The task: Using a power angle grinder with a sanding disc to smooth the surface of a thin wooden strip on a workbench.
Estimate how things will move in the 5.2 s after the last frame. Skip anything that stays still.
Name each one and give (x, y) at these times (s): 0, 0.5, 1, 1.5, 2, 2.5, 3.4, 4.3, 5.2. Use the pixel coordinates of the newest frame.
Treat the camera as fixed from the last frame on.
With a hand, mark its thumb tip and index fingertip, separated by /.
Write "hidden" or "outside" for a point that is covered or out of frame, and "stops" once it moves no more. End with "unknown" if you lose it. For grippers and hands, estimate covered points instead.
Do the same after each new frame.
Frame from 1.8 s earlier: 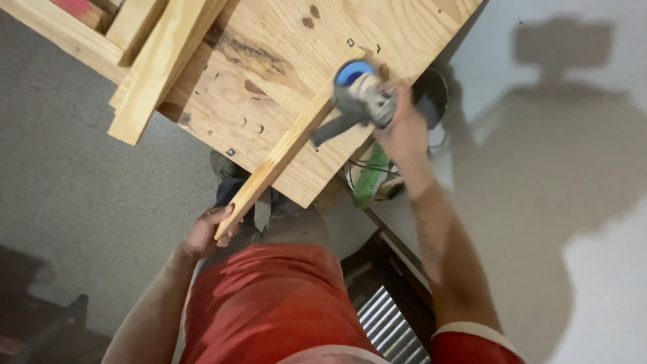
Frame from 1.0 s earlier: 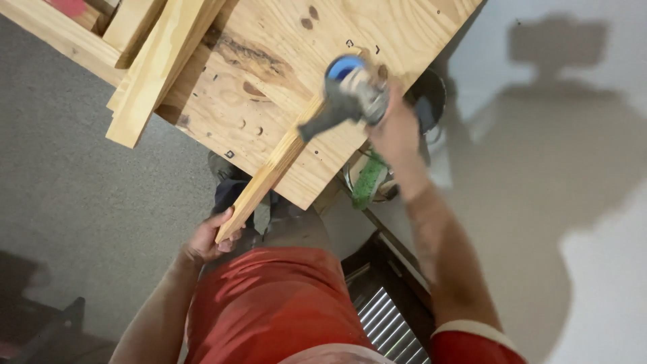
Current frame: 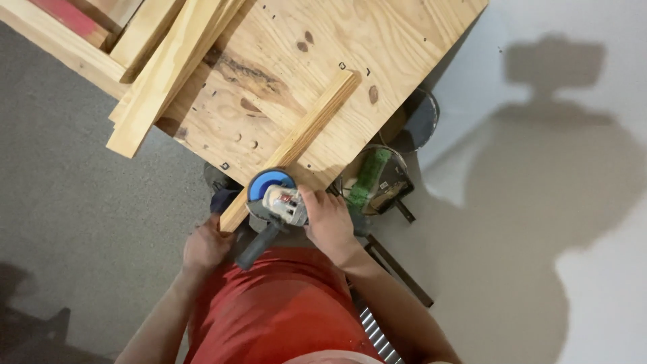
angle grinder with blue sanding disc: (280, 204) (363, 102) (276, 204) (321, 147) (358, 108) (308, 154) (274, 181) (353, 99) (320, 149)
right hand: (310, 225)/(302, 185) (372, 133)/(389, 93) (305, 210)/(294, 185) (340, 171)/(348, 139) (370, 140)/(382, 98) (335, 172)/(336, 149) (318, 194)/(310, 159) (366, 132)/(378, 90) (340, 170)/(344, 136)

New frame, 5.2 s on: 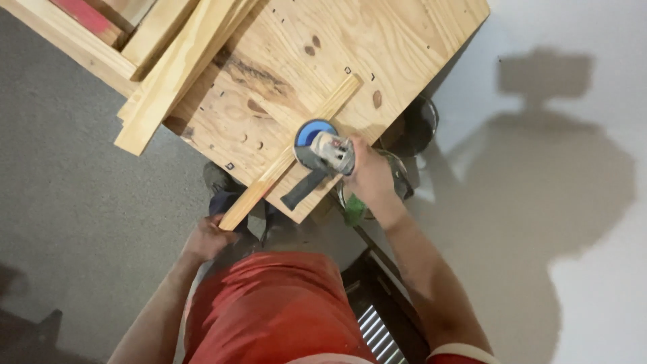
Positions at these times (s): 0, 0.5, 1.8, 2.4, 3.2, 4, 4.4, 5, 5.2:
angle grinder with blue sanding disc: (327, 151) (324, 153) (339, 122) (277, 225) (414, 235) (380, 186) (299, 192) (334, 119) (287, 163)
thin wooden strip: (291, 152) (293, 151) (283, 156) (285, 155) (310, 129) (296, 134) (282, 144) stops
left hand: (235, 239)/(235, 228) (232, 238)/(233, 229) (231, 241)/(234, 231) (231, 230)/(237, 225) (315, 113)/(315, 114) (259, 202)/(235, 188) (247, 230)/(227, 218) (227, 230)/(222, 221) (227, 230)/(223, 222)
right hand: (345, 172)/(350, 139) (340, 175)/(352, 151) (343, 157)/(366, 117) (287, 250)/(300, 218) (389, 249)/(419, 244) (368, 208)/(400, 181) (309, 219)/(324, 185) (345, 153)/(359, 116) (316, 187)/(312, 152)

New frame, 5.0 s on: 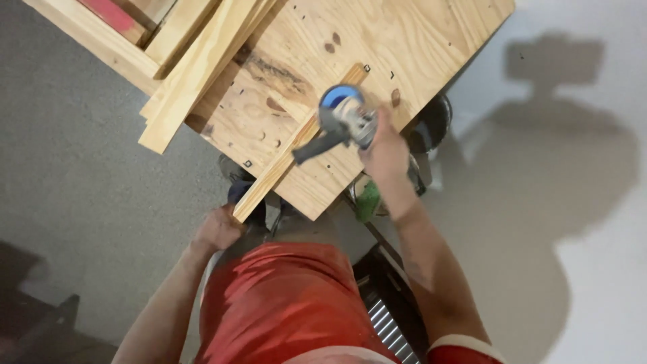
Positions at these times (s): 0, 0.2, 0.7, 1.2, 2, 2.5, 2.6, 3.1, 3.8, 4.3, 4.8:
angle grinder with blue sanding disc: (350, 118) (303, 163) (307, 152) (353, 105) (334, 126) (313, 156) (284, 193) (315, 163) (368, 95) (323, 165) (334, 158)
thin wooden strip: (300, 142) (297, 144) (297, 145) (298, 145) (301, 146) (294, 151) (296, 150) (295, 149) (301, 146) (314, 139) (312, 140)
left hand: (244, 228)/(238, 219) (244, 228)/(240, 220) (248, 232)/(245, 224) (249, 232)/(245, 223) (254, 231)/(251, 223) (245, 238)/(241, 225) (243, 235)/(241, 223) (239, 235)/(236, 226) (243, 231)/(239, 222) (249, 208)/(243, 190) (249, 207)/(240, 187)
right hand: (360, 152)/(375, 115) (331, 186)/(328, 151) (334, 174)/(332, 139) (371, 136)/(381, 95) (352, 160)/(358, 120) (337, 183)/(336, 151) (315, 208)/(308, 185) (338, 189)/(340, 155) (379, 128)/(396, 89) (332, 188)/(345, 159) (346, 187)/(356, 149)

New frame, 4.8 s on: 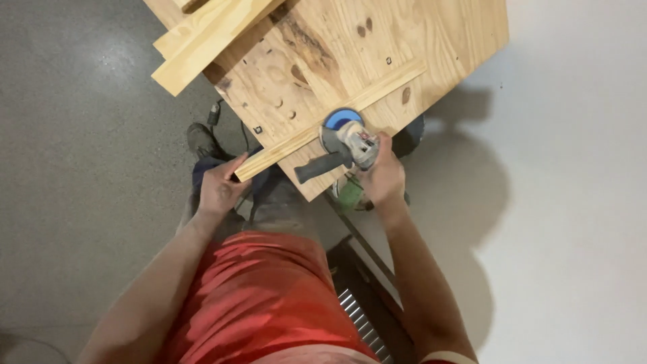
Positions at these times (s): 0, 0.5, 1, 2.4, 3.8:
angle grinder with blue sanding disc: (353, 141) (328, 148) (359, 125) (379, 132) (422, 104)
left hand: (251, 177)/(246, 153) (253, 179)/(245, 156) (253, 178)/(244, 156) (263, 183)/(253, 176) (261, 195)/(259, 184)
right hand: (359, 171)/(377, 136) (339, 179)/(353, 145) (370, 155)/(386, 124) (380, 159)/(398, 139) (417, 134)/(444, 107)

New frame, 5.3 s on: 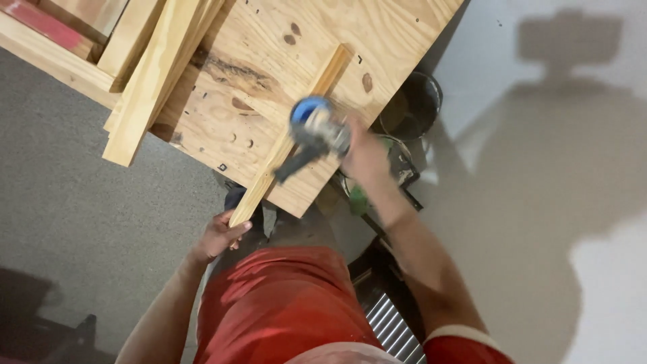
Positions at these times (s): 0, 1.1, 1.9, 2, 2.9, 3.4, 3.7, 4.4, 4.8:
angle grinder with blue sanding disc: (321, 128) (350, 72) (334, 92) (337, 78) (305, 138) (307, 157) (333, 117) (307, 126) (338, 83)
thin wooden strip: (290, 136) (289, 139) (287, 141) (286, 142) (288, 141) (254, 135) stops
left hand: (249, 226)/(247, 219) (248, 218)/(247, 221) (248, 218)/(248, 219) (248, 218)/(247, 219) (247, 217)/(245, 218) (193, 197)/(189, 207) (192, 189)/(191, 203) (198, 190)/(197, 206) (201, 193)/(196, 212)
right hand: (337, 160)/(344, 124) (364, 105)/(377, 59) (355, 122)/(356, 75) (359, 111)/(362, 67) (329, 164)/(330, 132) (327, 179)/(328, 150) (351, 145)/(356, 104) (336, 149)/(327, 113) (361, 111)/(362, 67)

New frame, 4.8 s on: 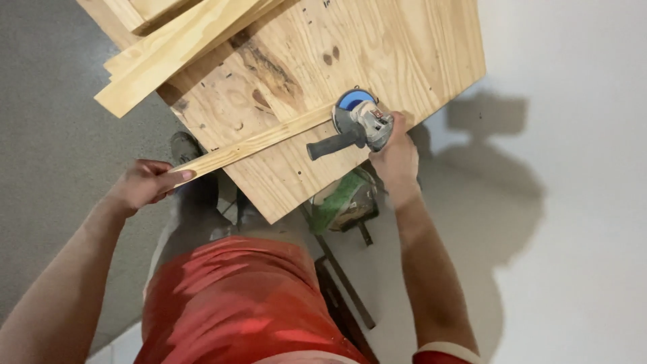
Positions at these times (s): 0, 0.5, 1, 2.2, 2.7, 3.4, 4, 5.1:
angle grinder with blue sanding disc: (365, 121) (353, 123) (312, 136) (264, 180) (370, 93) (353, 98) (341, 109) (369, 97)
left hand: (192, 173)/(177, 191) (194, 173)/(180, 190) (190, 181)/(182, 193) (199, 182)/(196, 206) (198, 179)/(195, 205) (211, 199)/(204, 210) (206, 196)/(204, 203) (217, 195)/(213, 207)
right hand: (375, 152)/(390, 117) (363, 157)/(378, 120) (328, 173)/(340, 136) (286, 204)/(290, 169) (377, 125)/(397, 89) (362, 137)/(376, 98) (354, 146)/(366, 105) (378, 135)/(394, 99)

